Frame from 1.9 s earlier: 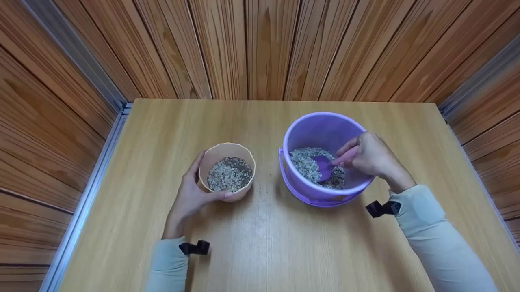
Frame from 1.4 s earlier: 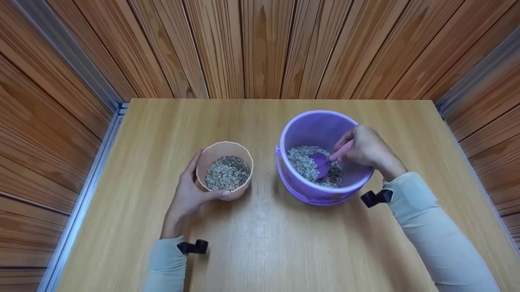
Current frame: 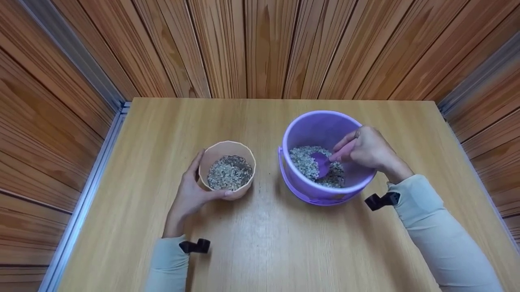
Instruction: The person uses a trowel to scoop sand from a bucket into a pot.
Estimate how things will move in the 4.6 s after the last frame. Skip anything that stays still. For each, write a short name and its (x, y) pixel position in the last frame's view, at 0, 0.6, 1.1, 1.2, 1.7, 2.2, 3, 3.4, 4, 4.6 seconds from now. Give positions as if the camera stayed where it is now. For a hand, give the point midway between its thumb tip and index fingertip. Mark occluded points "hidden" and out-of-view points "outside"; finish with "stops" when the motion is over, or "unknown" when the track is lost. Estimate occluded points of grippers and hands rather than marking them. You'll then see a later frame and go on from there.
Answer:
purple trowel with pink handle: (331, 159) (329, 160) (329, 160) (329, 160) (330, 156) (340, 154) (358, 146) (359, 147) (349, 145) (323, 146)
right hand: (340, 158) (339, 159) (340, 158) (340, 158) (342, 156) (356, 154) (378, 148) (379, 149) (368, 147) (341, 147)

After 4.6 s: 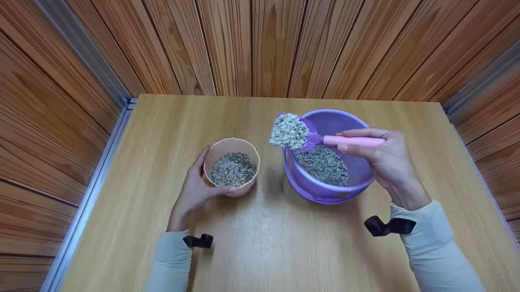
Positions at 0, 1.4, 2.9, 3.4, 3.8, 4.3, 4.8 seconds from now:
purple trowel with pink handle: (325, 140) (267, 149) (265, 146) (270, 143) (279, 142) (313, 137) (349, 140)
right hand: (343, 142) (280, 149) (276, 150) (283, 146) (295, 145) (330, 140) (368, 143)

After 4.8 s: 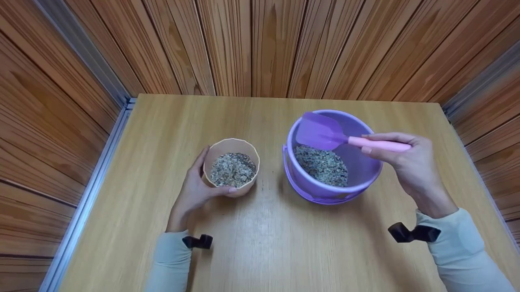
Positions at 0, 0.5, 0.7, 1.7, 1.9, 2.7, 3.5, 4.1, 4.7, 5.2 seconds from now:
purple trowel with pink handle: (349, 140) (369, 146) (370, 147) (369, 153) (367, 153) (362, 154) (354, 159) (347, 161) (336, 159) (331, 156)
left hand: (224, 167) (224, 166) (223, 164) (295, 155) (303, 151) (307, 152) stops
right hand: (368, 144) (389, 150) (390, 150) (388, 156) (386, 156) (374, 158) (363, 161) (357, 162) (344, 158) (343, 154)

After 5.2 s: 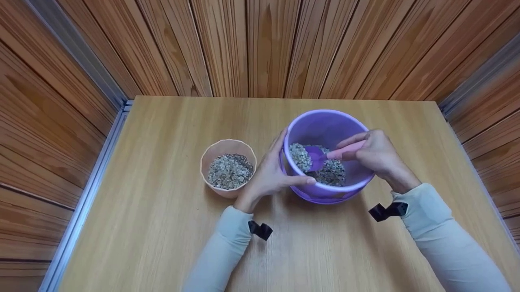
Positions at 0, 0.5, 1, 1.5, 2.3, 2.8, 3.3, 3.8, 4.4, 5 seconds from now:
purple trowel with pink handle: (327, 156) (331, 151) (343, 149) (357, 147) stops
right hand: (339, 154) (345, 150) (360, 149) (376, 149) (379, 150) stops

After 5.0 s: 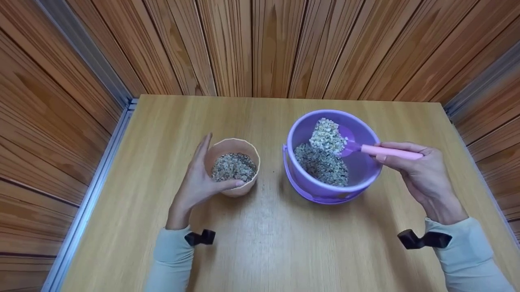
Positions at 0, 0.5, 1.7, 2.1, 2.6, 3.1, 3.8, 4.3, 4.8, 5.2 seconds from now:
purple trowel with pink handle: (362, 148) (360, 149) (319, 147) (295, 148) (280, 150) (271, 153) (268, 152) (268, 153) (268, 147) (270, 146)
left hand: (230, 156) (226, 165) stops
right hand: (382, 151) (380, 151) (339, 149) (313, 149) (296, 150) (289, 153) (282, 152) (278, 154) (277, 151) (282, 150)

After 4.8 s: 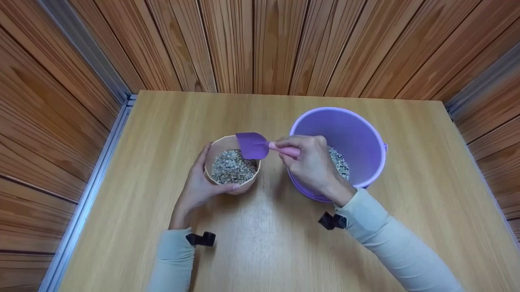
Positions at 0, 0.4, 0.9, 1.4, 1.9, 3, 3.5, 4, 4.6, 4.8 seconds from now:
purple trowel with pink handle: (269, 145) (271, 144) (277, 143) (289, 139) (300, 138) (348, 139) (366, 143) (364, 152) (361, 157) (362, 157)
right hand: (279, 148) (283, 148) (292, 146) (306, 144) (319, 142) (368, 143) (388, 146) (384, 155) (381, 159) (380, 159)

